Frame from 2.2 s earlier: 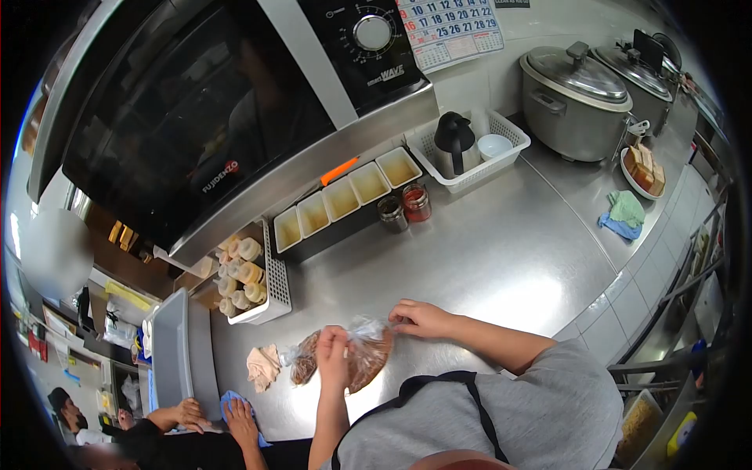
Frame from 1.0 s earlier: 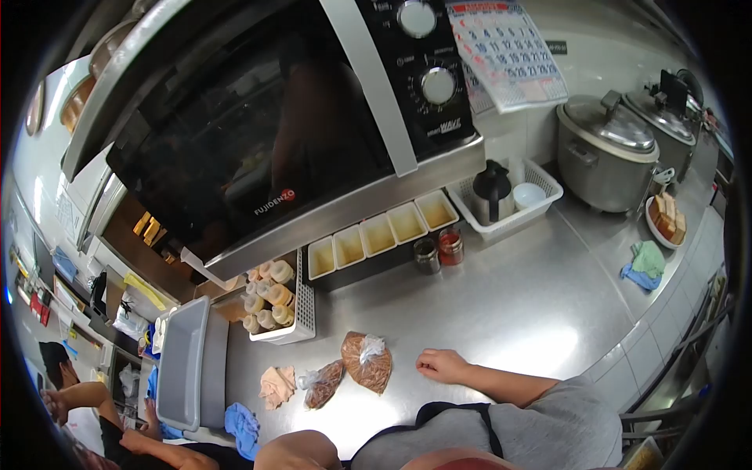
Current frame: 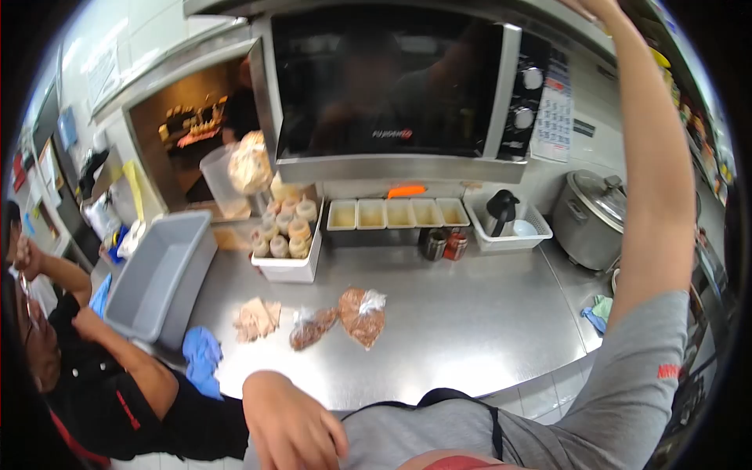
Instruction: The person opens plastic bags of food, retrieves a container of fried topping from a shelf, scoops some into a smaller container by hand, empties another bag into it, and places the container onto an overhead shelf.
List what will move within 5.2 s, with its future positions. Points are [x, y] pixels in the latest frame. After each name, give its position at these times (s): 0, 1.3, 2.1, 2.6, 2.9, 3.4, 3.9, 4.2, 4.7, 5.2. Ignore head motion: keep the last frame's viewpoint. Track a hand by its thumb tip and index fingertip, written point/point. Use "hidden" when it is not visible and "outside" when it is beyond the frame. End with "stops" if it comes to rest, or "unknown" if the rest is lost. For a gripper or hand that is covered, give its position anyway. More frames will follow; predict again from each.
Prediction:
plastic food container with beige lid: hidden hidden hidden hidden hidden hidden [578, 314] [512, 330] [495, 312] [494, 313]
left hand: outside [386, 381]/[377, 370] [386, 382]/[377, 370] [385, 384]/[376, 373] [385, 385]/[378, 373] [436, 301]/[427, 275] [519, 259]/[523, 273] [478, 309]/[465, 298] [457, 341]/[443, 312] [376, 376]/[368, 358]

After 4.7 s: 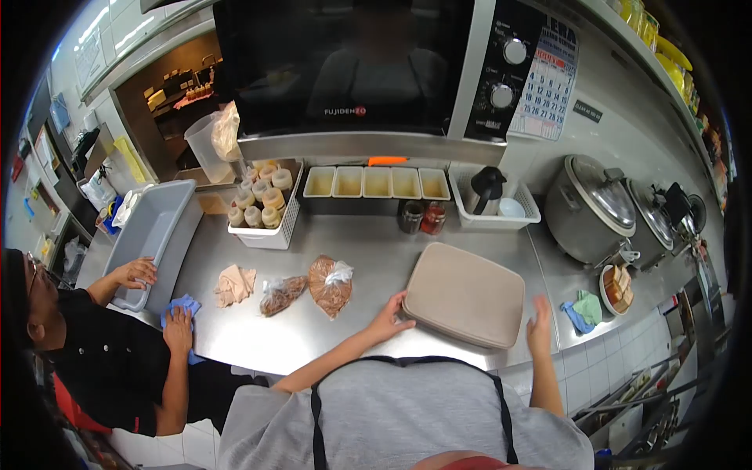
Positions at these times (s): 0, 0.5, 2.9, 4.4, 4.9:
left hand: [415, 324]/[406, 291] [336, 348]/[328, 330] unknown

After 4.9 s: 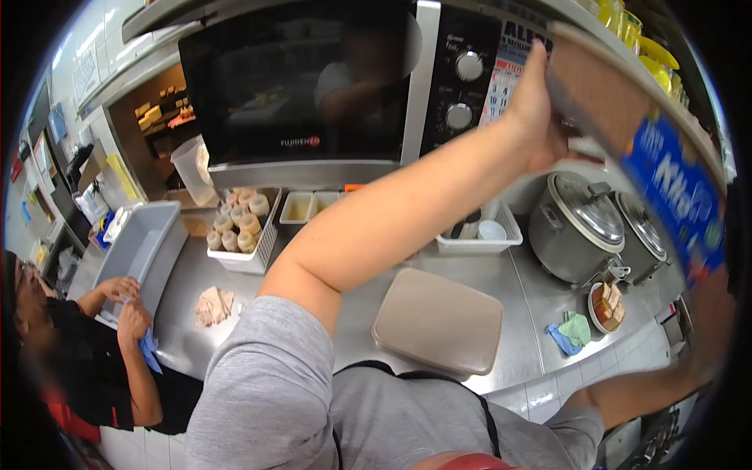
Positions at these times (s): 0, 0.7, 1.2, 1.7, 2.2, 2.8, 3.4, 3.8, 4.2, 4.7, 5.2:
blue-labeled container of orange fried topping: [640, 159] [455, 314] [442, 325] [439, 326] [439, 326] [431, 316] [422, 314] [430, 314] [421, 316] [403, 320] [403, 320]
beige plastic container lid: [652, 100] [459, 296] [444, 317] [450, 315] [449, 315] [444, 307] [461, 307] [554, 306] [491, 339] stops
left hand: [542, 46]/[578, 77] [369, 282]/[392, 281] [365, 330]/[357, 311] [316, 376]/[306, 357] [341, 347]/[339, 320] [370, 288]/[377, 281] [376, 283]/[382, 274] [376, 283]/[382, 275] [375, 286]/[380, 278] [295, 303]/[292, 291] [305, 307]/[302, 297]

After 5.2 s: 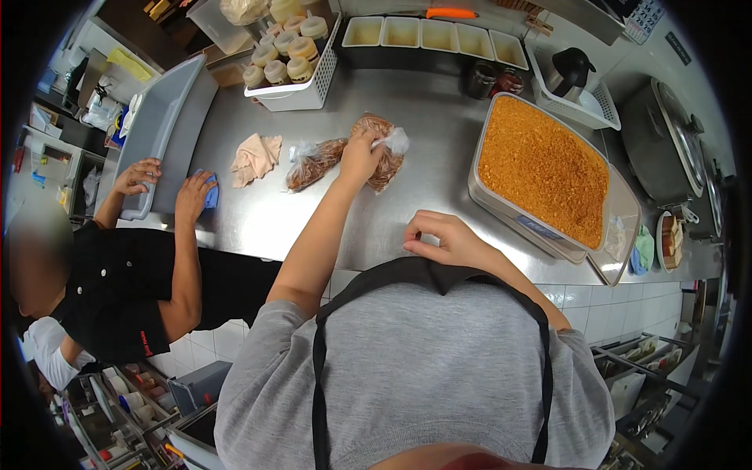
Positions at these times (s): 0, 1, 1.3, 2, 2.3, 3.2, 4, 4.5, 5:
large clear plastic bag of brown food: [380, 153] [387, 175] [384, 149] [392, 140] [394, 159] [402, 160] [396, 176] [391, 181] [392, 194]
left hand: [384, 146]/[379, 134] [370, 132]/[365, 132] [347, 107]/[339, 106] [341, 93]/[334, 94] [345, 90]/[338, 91] [348, 115]/[337, 110] [377, 129]/[364, 115] [371, 189]/[363, 185] [352, 172]/[355, 166]
right hand: [409, 249]/[414, 241] [424, 127]/[418, 120] [436, 103]/[430, 95] [441, 93]/[435, 84] [446, 91]/[442, 84] [452, 96]/[451, 89] [432, 131]/[429, 122] [404, 187]/[405, 180] [409, 198]/[411, 194]

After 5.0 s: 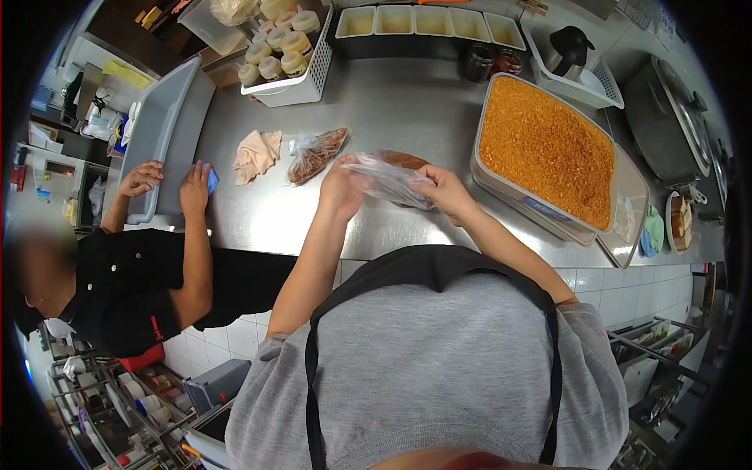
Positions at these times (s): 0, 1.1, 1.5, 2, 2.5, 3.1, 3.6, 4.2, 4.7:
left hand: [352, 161]/[354, 155] [387, 153]/[388, 164] [376, 168]/[374, 164] [365, 176]/[336, 152] [334, 317]/[323, 310] [254, 415]/[252, 415] [232, 393]/[233, 392] [220, 393]/[224, 393] [142, 313]/[144, 312]
right hand: [411, 184]/[413, 180] [428, 153]/[420, 155] [444, 179]/[441, 172] [424, 192]/[431, 162] [342, 291]/[339, 289] [356, 314]/[358, 306] [274, 327]/[275, 324] [219, 317]/[218, 318] [151, 293]/[153, 292]

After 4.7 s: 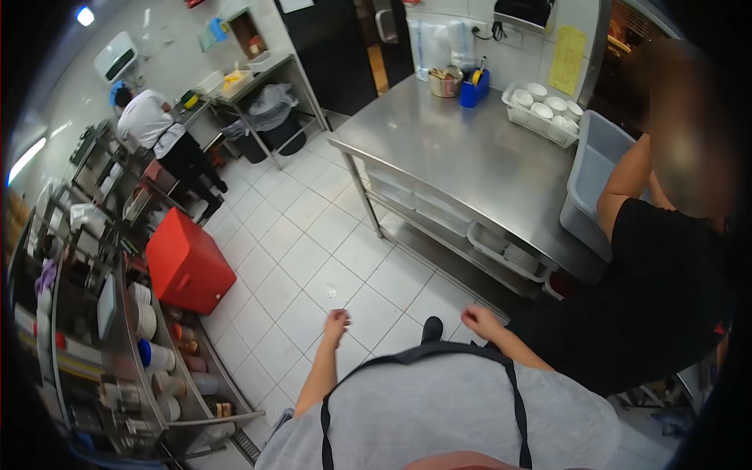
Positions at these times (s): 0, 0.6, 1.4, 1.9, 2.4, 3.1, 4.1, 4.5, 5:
thin empty clear plastic bag: hidden hidden hidden [521, 125] [452, 412] [567, 463] hidden hidden hidden
left hand: [345, 312]/[345, 311] [410, 56]/[410, 54] outside [477, 93]/[483, 107] [459, 406]/[462, 399] [576, 458]/[581, 455] [677, 419]/[676, 422] [687, 380]/[684, 380] [710, 354]/[707, 356]
right hand: [463, 321]/[465, 319] [471, 193]/[480, 180] [483, 187]/[495, 181] [503, 208]/[499, 205] [456, 429]/[458, 424] [563, 467]/[570, 463] unknown

